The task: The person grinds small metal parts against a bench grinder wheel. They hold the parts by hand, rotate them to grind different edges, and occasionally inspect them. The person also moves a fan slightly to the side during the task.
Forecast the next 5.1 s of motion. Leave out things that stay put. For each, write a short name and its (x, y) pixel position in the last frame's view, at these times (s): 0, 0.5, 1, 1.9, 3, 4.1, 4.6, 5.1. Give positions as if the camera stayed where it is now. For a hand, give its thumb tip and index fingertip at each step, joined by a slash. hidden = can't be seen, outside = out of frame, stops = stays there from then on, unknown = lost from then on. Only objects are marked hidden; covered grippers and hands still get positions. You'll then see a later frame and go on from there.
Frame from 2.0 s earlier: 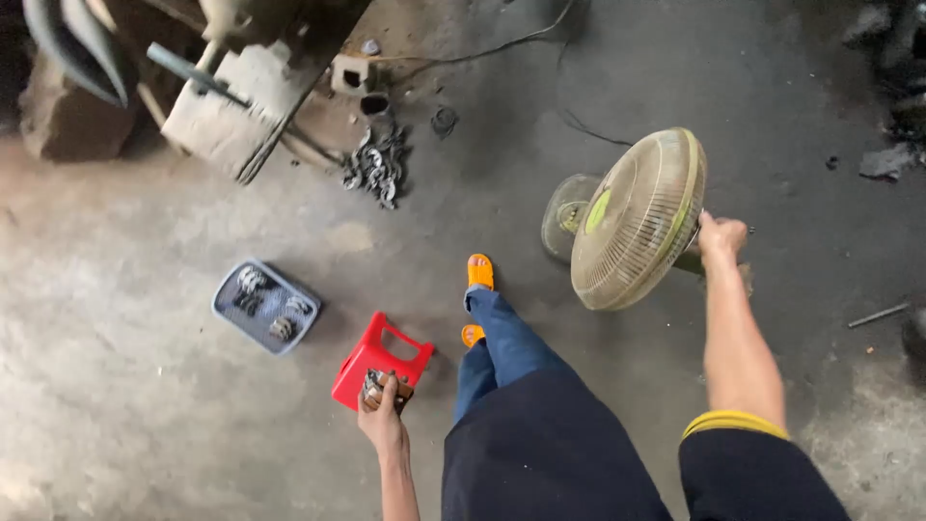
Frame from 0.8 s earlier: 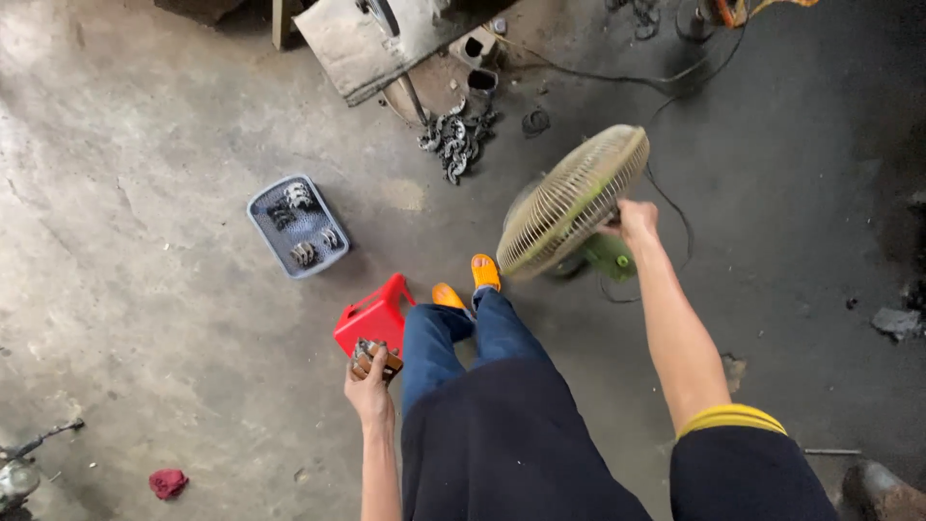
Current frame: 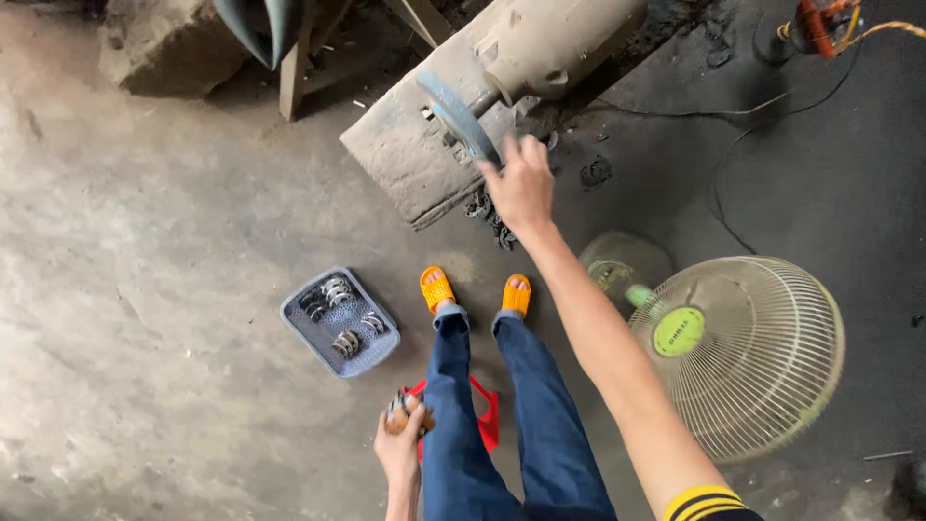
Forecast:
bunch of curved brake shoes: (408, 414) (422, 405) (475, 325) (475, 322) (405, 361) (407, 359) (394, 363) (396, 363)
curved brake shoe with orange lining: hidden hidden hidden (548, 192) (527, 154) (528, 174) (521, 147) (521, 163)
left hand: (421, 405)/(399, 404) (431, 389)/(394, 412) (489, 318)/(466, 314) (493, 314)/(482, 319) (424, 353)/(413, 353) (426, 351)/(415, 351) (408, 356)/(402, 352) (417, 357)/(402, 354)
right hand: (475, 160)/(503, 136) (534, 134)/(546, 115) (567, 124)/(575, 107) (555, 190)/(554, 186) (521, 144)/(514, 152) (538, 161)/(531, 166) (514, 137)/(528, 151) (523, 155)/(518, 163)

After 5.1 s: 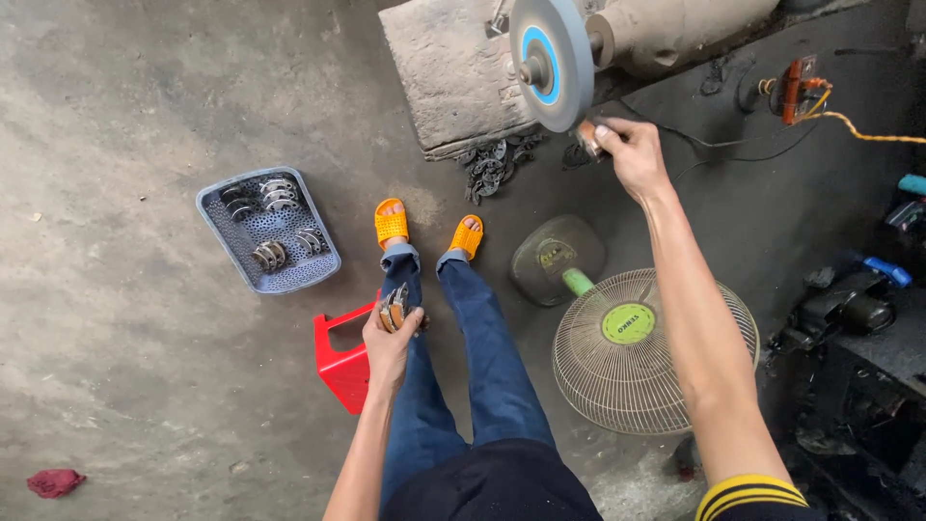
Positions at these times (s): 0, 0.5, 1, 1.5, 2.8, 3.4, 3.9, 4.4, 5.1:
bunch of curved brake shoes: (398, 310) (415, 301) (475, 287) (576, 282) (453, 299) (431, 297) (445, 296) (431, 298) (536, 266)
curved brake shoe with orange lining: (589, 137) (591, 119) (581, 156) (583, 254) (581, 128) (591, 130) (608, 156) (591, 133) hidden
left hand: (425, 309)/(405, 301) (447, 322)/(419, 273) (509, 304)/(495, 280) (593, 282)/(590, 272) (482, 297)/(469, 291) (458, 299)/(446, 294) (473, 296)/(459, 293) (454, 298)/(443, 298) (566, 265)/(545, 241)
right hand: (594, 130)/(587, 136) (581, 107)/(576, 123) (595, 148)/(588, 158) (600, 259)/(592, 252) (575, 108)/(569, 101) (591, 119)/(590, 106) (621, 151)/(614, 139) (588, 121)/(587, 112) (562, 278)/(569, 258)

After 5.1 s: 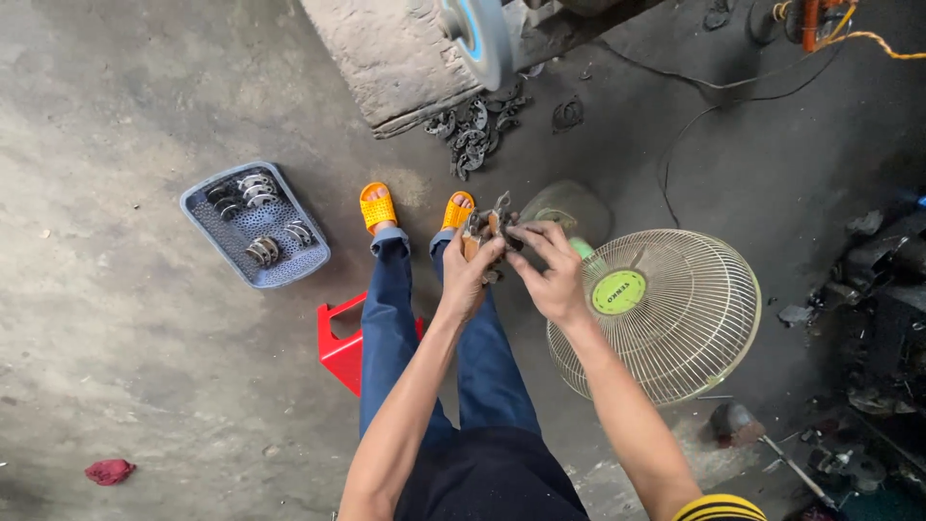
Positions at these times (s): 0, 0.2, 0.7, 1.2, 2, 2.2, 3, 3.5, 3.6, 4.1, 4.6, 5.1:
bunch of curved brake shoes: (482, 240) (488, 241) (433, 265) (392, 275) (382, 279) (398, 277) (374, 275) (398, 272) (396, 273) (476, 268) (461, 222) (449, 209)
curved brake shoe with orange lining: (499, 220) (517, 214) (522, 85) (528, 76) (531, 78) (528, 88) (522, 78) (537, 111) (533, 91) (505, 197) (509, 236) (525, 183)
left hand: (510, 237)/(492, 212) (516, 243)/(505, 220) (458, 266)/(454, 243) (416, 272)/(411, 251) (405, 282)/(392, 262) (419, 281)/(409, 262) (395, 275)/(389, 264) (420, 279)/(409, 258) (418, 278)/(408, 258) (508, 263)/(495, 247) (491, 223)/(473, 217) (482, 209)/(459, 197)
right hand: (505, 251)/(510, 229) (518, 234)/(524, 212) (519, 76)/(516, 68) (518, 66)/(511, 66) (525, 62)/(518, 62) (525, 77)/(518, 72) (517, 64)/(518, 86) (551, 105)/(543, 102) (545, 84)/(541, 87) (518, 191)/(506, 188) (533, 224)/(520, 227) (536, 184)/(533, 188)

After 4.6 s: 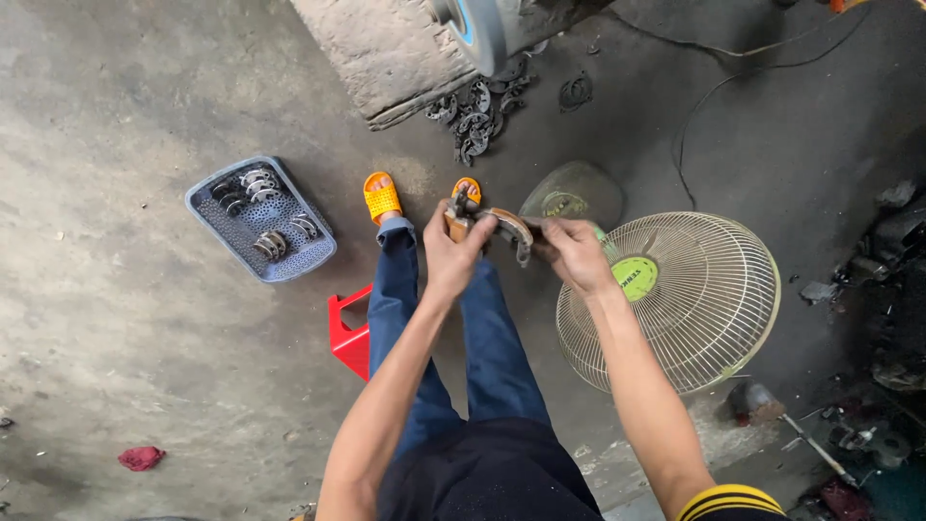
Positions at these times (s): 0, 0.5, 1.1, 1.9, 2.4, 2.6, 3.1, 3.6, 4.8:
bunch of curved brake shoes: (462, 219) (449, 205) (414, 268) (387, 274) (382, 279) (388, 279) (386, 278) (374, 279) (379, 282)
curved brake shoe with orange lining: (512, 232) (527, 174) (527, 76) (529, 74) (530, 70) (528, 82) (525, 73) (527, 77) (528, 91)
left hand: (493, 219)/(474, 213) (483, 204)/(459, 192) (426, 269)/(410, 241) (402, 278)/(385, 246) (395, 284)/(376, 253) (403, 284)/(386, 252) (393, 278)/(389, 250) (385, 284)/(368, 253) (391, 287)/(371, 255)
right hand: (537, 217)/(523, 221) (540, 175)/(536, 180) (516, 55)/(512, 48) (522, 56)/(516, 52) (524, 53)/(519, 62) (531, 70)/(526, 56) (519, 53)/(523, 70) (521, 59)/(520, 66) (533, 83)/(526, 87)

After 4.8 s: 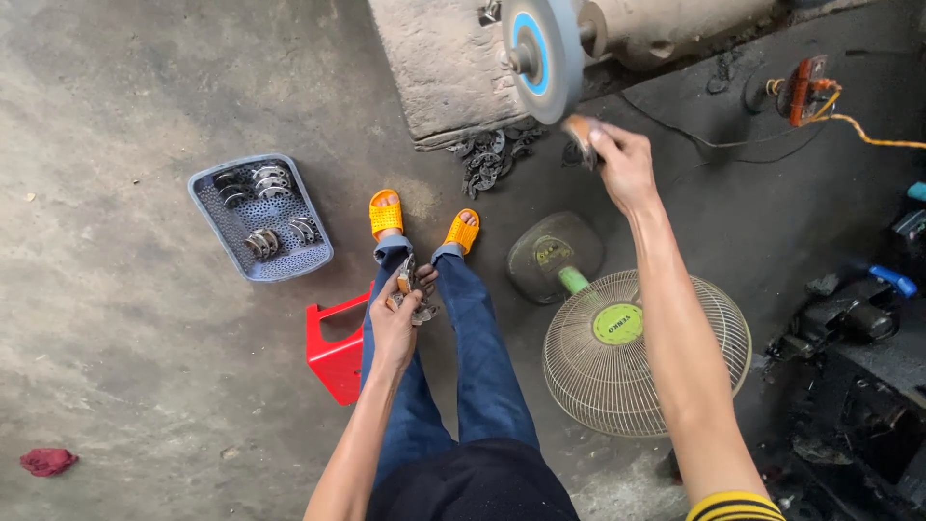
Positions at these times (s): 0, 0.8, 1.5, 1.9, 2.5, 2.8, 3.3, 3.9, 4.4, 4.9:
bunch of curved brake shoes: (411, 288) (434, 287) (509, 270) (530, 281) (456, 294) (436, 293) (421, 299) (436, 299) (520, 274) (520, 256)
curved brake shoe with orange lining: hidden hidden (522, 252) (578, 218) (573, 122) (573, 115) (579, 117) (581, 123) (553, 212) (557, 253)
left hand: (423, 294)/(406, 261) (437, 288)/(432, 259) (525, 268)/(514, 242) (555, 278)/(549, 238) (476, 284)/(473, 261) (454, 284)/(455, 262) (437, 288)/(436, 269) (453, 291)/(452, 269) (541, 266)/(539, 248) (545, 245)/(542, 240)
right hand: (586, 132)/(579, 134) (575, 111)/(582, 130) (536, 275)/(533, 263) (587, 220)/(584, 211) (574, 111)/(569, 122) (566, 102)/(562, 116) (575, 101)/(581, 123) (587, 118)/(584, 119) (558, 217)/(545, 208) (570, 244)/(567, 264)

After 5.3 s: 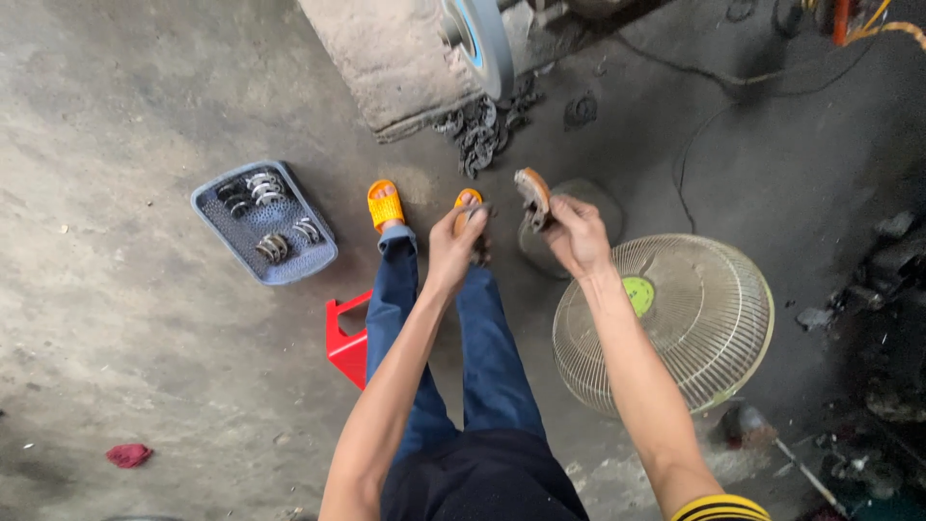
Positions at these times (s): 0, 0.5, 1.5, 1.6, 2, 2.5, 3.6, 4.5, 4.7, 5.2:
green electric fan: (651, 314) (651, 314) (651, 314) (651, 314) (651, 314) (651, 314) (651, 314) (651, 314) (652, 319) (665, 332)
bunch of curved brake shoes: (472, 232) (426, 286) (409, 291) (407, 291) (392, 293) (404, 298) (506, 268) (541, 290) (563, 301) (637, 361)
curved brake shoe with orange lining: (534, 195) (527, 87) (546, 151) (551, 135) (532, 99) (534, 147) (558, 256) hidden hidden hidden
left hand: (480, 211)/(481, 211) (435, 271)/(441, 268) (422, 279)/(425, 276) (418, 277)/(423, 274) (403, 278)/(406, 279) (417, 284)/(419, 280) (489, 247)/(513, 237) (543, 252)/(542, 264) (567, 262)/(567, 275) (634, 334)/(632, 336)
right hand: (550, 197)/(547, 211) (519, 74)/(513, 67) (562, 148)/(550, 136) (566, 133)/(556, 118) (526, 80)/(525, 91) (548, 142)/(539, 131) (576, 251)/(564, 238) (778, 392)/(791, 388) (736, 392)/(720, 386) (751, 402)/(753, 409)

